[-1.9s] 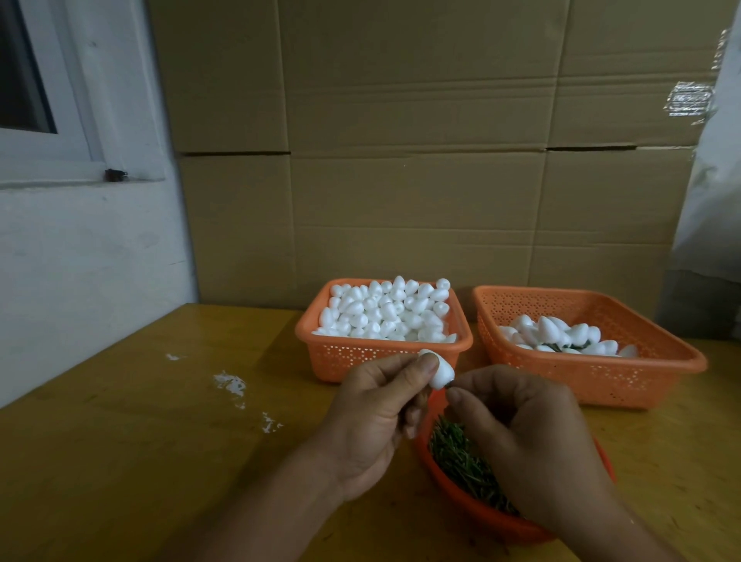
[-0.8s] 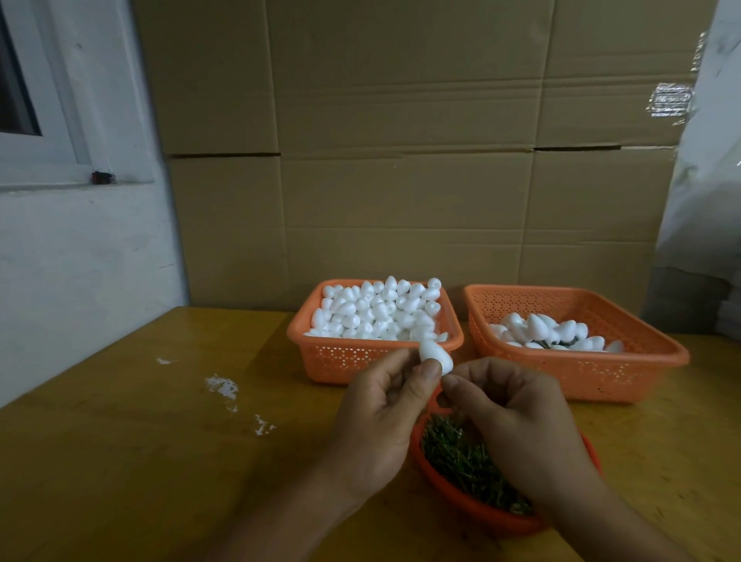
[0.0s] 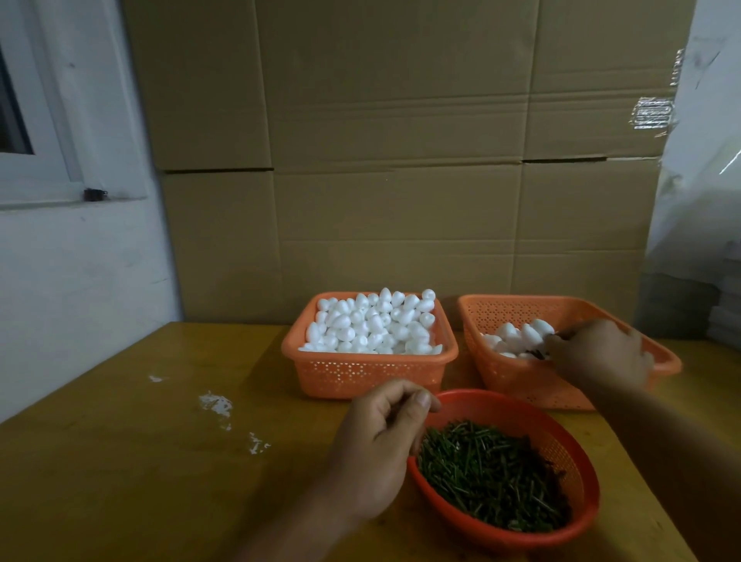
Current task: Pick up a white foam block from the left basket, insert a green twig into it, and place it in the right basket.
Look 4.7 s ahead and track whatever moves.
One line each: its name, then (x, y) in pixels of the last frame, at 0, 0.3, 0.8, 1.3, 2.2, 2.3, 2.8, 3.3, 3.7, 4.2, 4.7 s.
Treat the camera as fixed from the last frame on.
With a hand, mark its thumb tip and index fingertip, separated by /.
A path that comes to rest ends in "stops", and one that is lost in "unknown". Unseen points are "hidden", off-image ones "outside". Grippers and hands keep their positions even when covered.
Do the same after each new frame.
white egg-shaped foam block: hidden hidden hidden hidden hidden hidden hidden (403, 354) (418, 376) (419, 381) (410, 373)
left hand: (428, 394)/(442, 411) (432, 400)/(443, 413) (434, 402)/(430, 423) (357, 328)/(356, 332) (321, 316)/(320, 310) (320, 314)/(318, 313) (331, 307)/(345, 304) (405, 365)/(416, 342) (426, 395)/(432, 360) (420, 372)/(422, 357) (417, 371)/(429, 370)
right hand: (550, 333)/(555, 357) (555, 333)/(562, 360) (535, 345)/(511, 328) (478, 396)/(467, 372) (474, 396)/(465, 371) (474, 397)/(465, 373) (467, 404)/(459, 378) (487, 418)/(452, 390) (467, 442)/(446, 428) (456, 477)/(445, 462) (464, 455)/(468, 460)

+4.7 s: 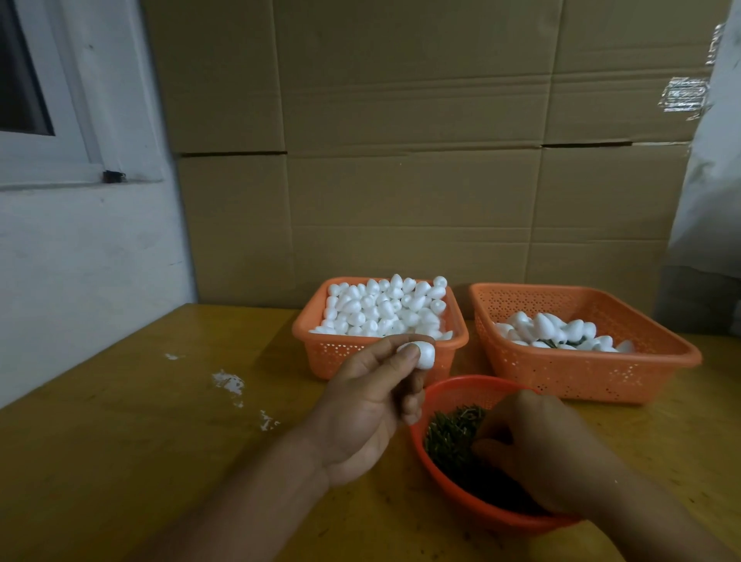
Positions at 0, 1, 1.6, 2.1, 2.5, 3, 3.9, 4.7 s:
white egg-shaped foam block: (419, 355) (414, 367) (420, 377) (427, 380) (435, 362) (434, 359) (437, 349) hidden
left hand: (426, 354)/(439, 353) (409, 335)/(425, 381) (425, 349)/(427, 394) (432, 355)/(433, 394) (442, 371)/(454, 382) (442, 366)/(449, 385) (453, 368)/(457, 371) (445, 375)/(448, 398)
right hand: (471, 439)/(476, 444) (440, 394)/(434, 396) (434, 402)/(435, 405) (434, 400)/(432, 400) (450, 384)/(449, 393) (443, 385)/(440, 401) (446, 381)/(442, 389) (556, 331)/(549, 337)

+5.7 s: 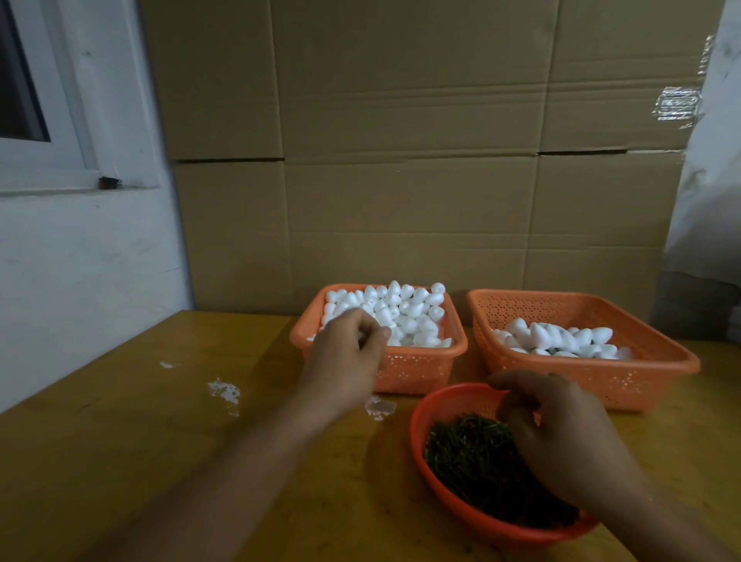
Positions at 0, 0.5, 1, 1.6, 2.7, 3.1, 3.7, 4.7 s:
white egg-shaped foam block: hidden hidden hidden hidden (418, 377) (435, 394) (444, 396) (419, 386)
left hand: (385, 326)/(381, 342) (352, 318)/(363, 313) (349, 320)/(355, 315) (352, 318)/(361, 317) (423, 377)/(434, 368) (456, 420)/(459, 379) (449, 380)/(459, 396) (417, 361)/(431, 389)
right hand: (507, 404)/(481, 373) (503, 402)/(486, 372) (497, 402)/(482, 376) (492, 407)/(478, 382) (469, 433)/(475, 442) (472, 478)/(460, 453) (480, 465)/(476, 461) (487, 397)/(470, 410)

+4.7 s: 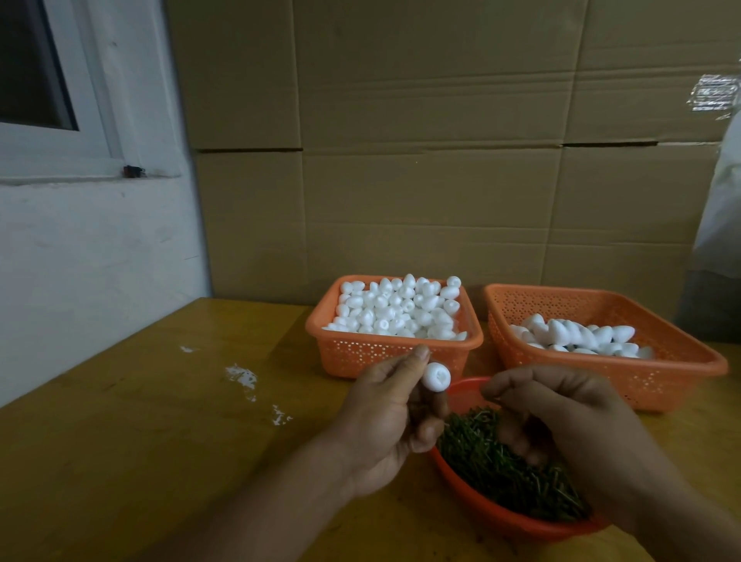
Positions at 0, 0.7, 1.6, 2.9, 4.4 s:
white egg-shaped foam block: (435, 377) (437, 379) (447, 389) (456, 372) (537, 324)
green twig: hidden (516, 368) (458, 394) (465, 394) (544, 345)
left hand: (434, 351)/(447, 380) (434, 353)/(447, 383) (447, 356)/(457, 392) (467, 380)/(471, 383) (484, 399)/(489, 384)
right hand: (504, 390)/(486, 402) (500, 389)/(474, 375) (471, 408)/(465, 411) (462, 411)/(457, 393) (539, 355)/(537, 356)

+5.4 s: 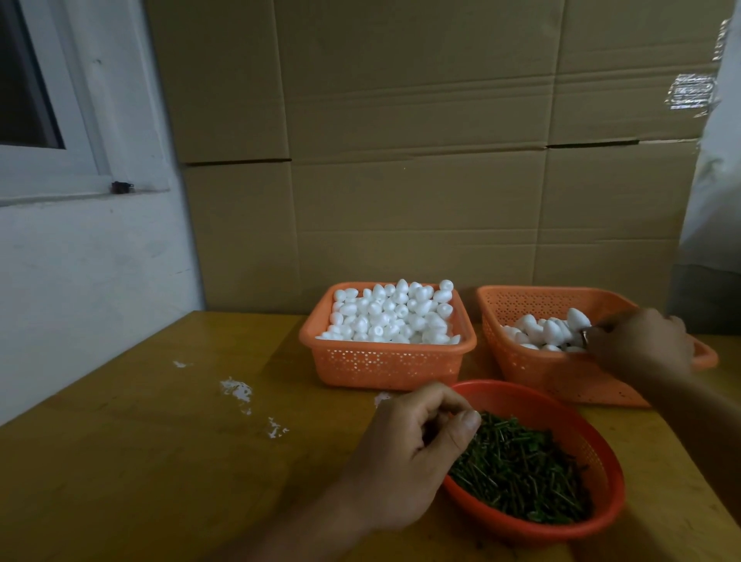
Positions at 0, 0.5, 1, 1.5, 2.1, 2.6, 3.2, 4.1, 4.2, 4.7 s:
white egg-shaped foam block: (578, 321) (587, 330) (601, 343) stops
white egg-shaped foam block: hidden hidden hidden hidden hidden hidden (425, 326) (444, 373) (443, 368) (430, 372)
left hand: (480, 411)/(479, 424) (463, 392)/(469, 422) (374, 319)/(396, 321) (353, 334)/(349, 324) (333, 334)/(347, 311) (356, 320)/(356, 323) (424, 326)/(429, 316) (441, 373)/(453, 376) (440, 371)/(451, 372) (425, 350)/(445, 375)
right hand: (590, 326)/(595, 354) (535, 348)/(521, 326) (510, 384)/(495, 375) (501, 396)/(488, 390) (490, 404)/(476, 398) (491, 403)/(478, 396) (489, 413)/(476, 402) (486, 474)/(487, 468) (484, 480)/(484, 471) (486, 480)/(499, 486)

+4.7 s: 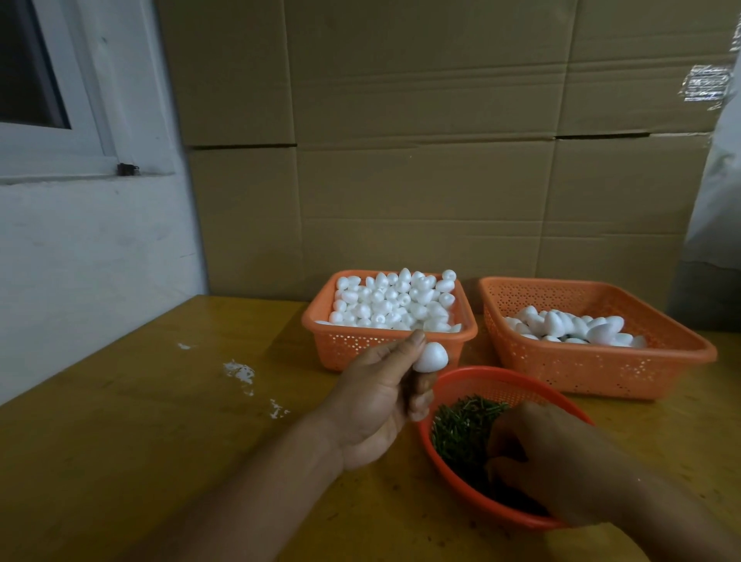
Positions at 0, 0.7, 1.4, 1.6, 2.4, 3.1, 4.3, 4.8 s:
white egg-shaped foam block: (431, 357) (426, 364) (431, 369) (437, 374) (452, 354) (452, 351) (542, 308) (535, 321)
green twig: hidden (468, 362) (447, 374) (449, 380) hidden hidden (554, 317) hidden
left hand: (427, 335)/(445, 361) (424, 330)/(429, 367) (429, 334)/(437, 382) (434, 337)/(442, 385) (457, 364)/(470, 358) (457, 351)/(469, 370) (482, 392)/(480, 411) (483, 395)/(481, 415)
right hand: (482, 463)/(495, 469) (490, 373)/(483, 380) (462, 391)/(464, 387) (457, 392)/(458, 387) (465, 385)/(455, 384) (460, 379)/(450, 381) (557, 317)/(555, 333) (557, 319)/(557, 344)

